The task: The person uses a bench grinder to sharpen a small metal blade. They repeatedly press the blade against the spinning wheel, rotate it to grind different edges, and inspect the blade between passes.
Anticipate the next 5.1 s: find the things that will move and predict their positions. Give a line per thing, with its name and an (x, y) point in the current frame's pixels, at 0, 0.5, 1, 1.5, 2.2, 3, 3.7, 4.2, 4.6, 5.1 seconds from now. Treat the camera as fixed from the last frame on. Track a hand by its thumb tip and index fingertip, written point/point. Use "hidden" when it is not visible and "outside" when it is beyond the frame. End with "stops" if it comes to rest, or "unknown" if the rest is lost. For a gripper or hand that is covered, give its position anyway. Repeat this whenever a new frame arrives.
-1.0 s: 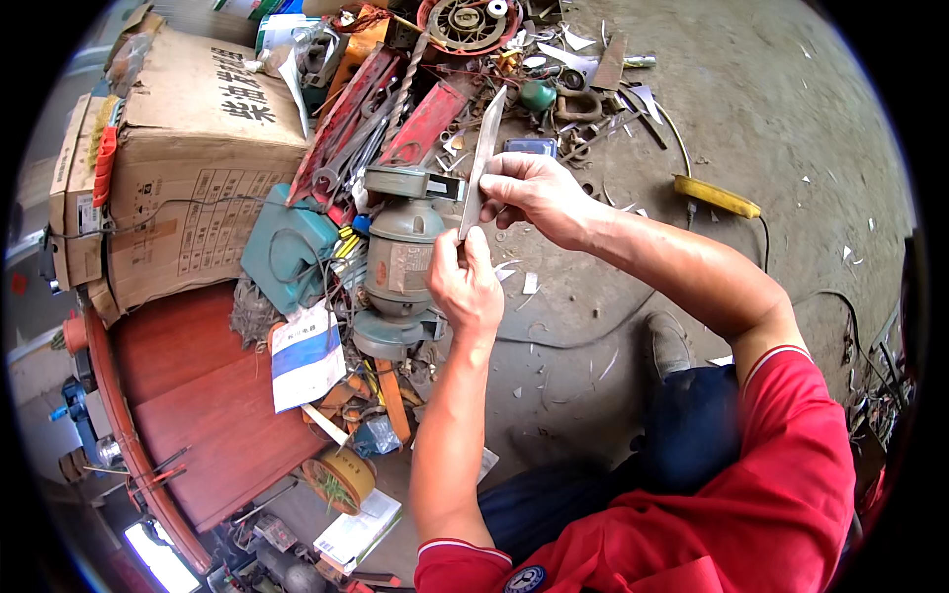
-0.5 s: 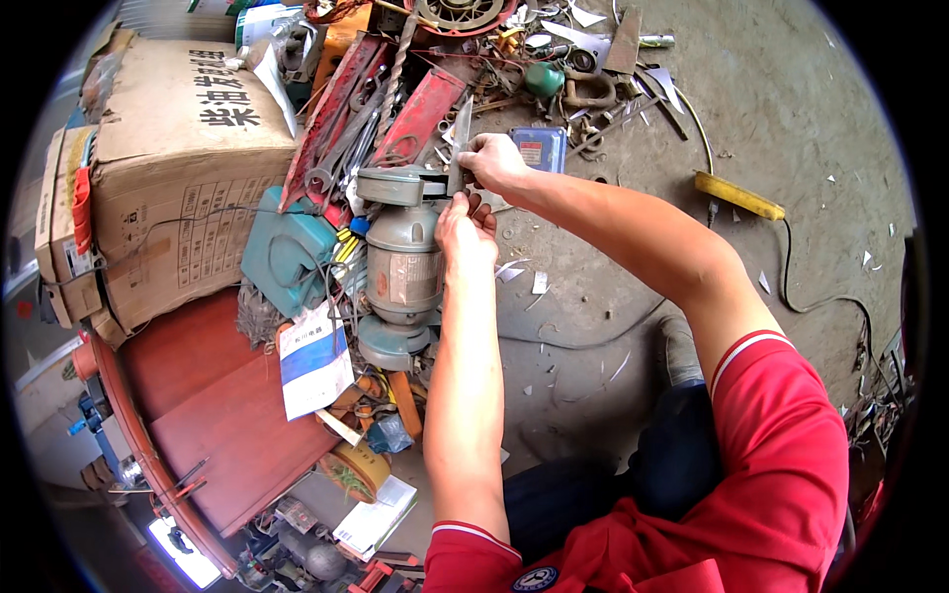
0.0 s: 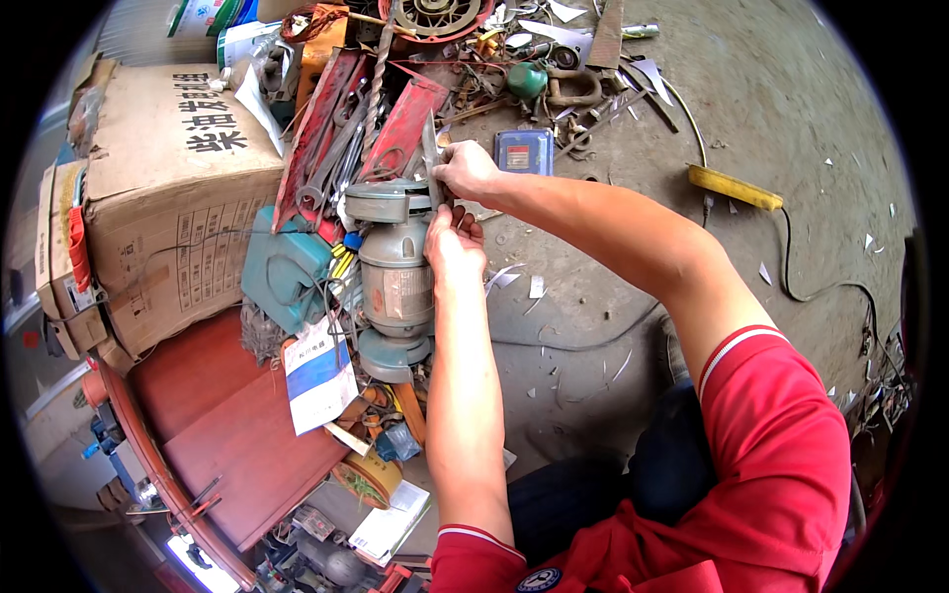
small pointed metal blade: (433, 166) (429, 178) (426, 190) (427, 198) (452, 181) (446, 219) (470, 168) (462, 179) (488, 173) (516, 185)
left hand: (441, 204)/(447, 201) (441, 217)/(446, 215) (439, 233)/(446, 234) (440, 246)/(448, 247) (453, 237)/(455, 240) (462, 269)/(455, 269) (469, 244)/(459, 235) (478, 248)/(468, 244) (503, 258)/(500, 243) (522, 286)/(521, 286)
right hand: (438, 171)/(442, 175) (437, 188)/(437, 186) (432, 203)/(438, 199) (435, 218)/(438, 214) (448, 203)/(445, 205) (447, 231)/(434, 209) (466, 210)/(459, 212) (459, 224)/(450, 212) (493, 195)/(500, 202) (515, 208)/(524, 208)

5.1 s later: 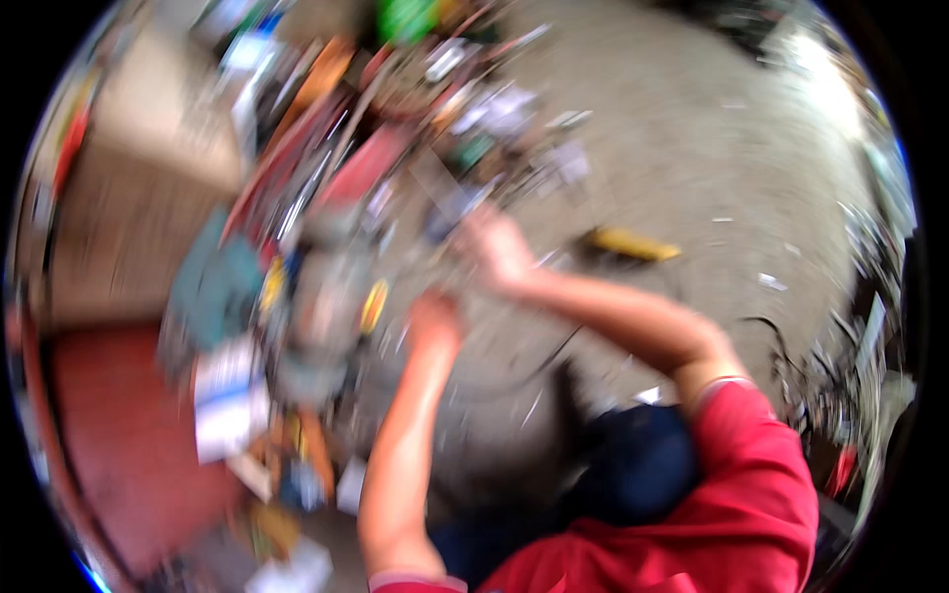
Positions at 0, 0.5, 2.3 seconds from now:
small pointed metal blade: (448, 196) (430, 421) (420, 360)
left hand: (440, 297)/(438, 300) (484, 349)/(480, 340) (383, 362)/(399, 340)
right hand: (444, 213)/(451, 218) (465, 406)/(454, 400) (448, 346)/(462, 390)

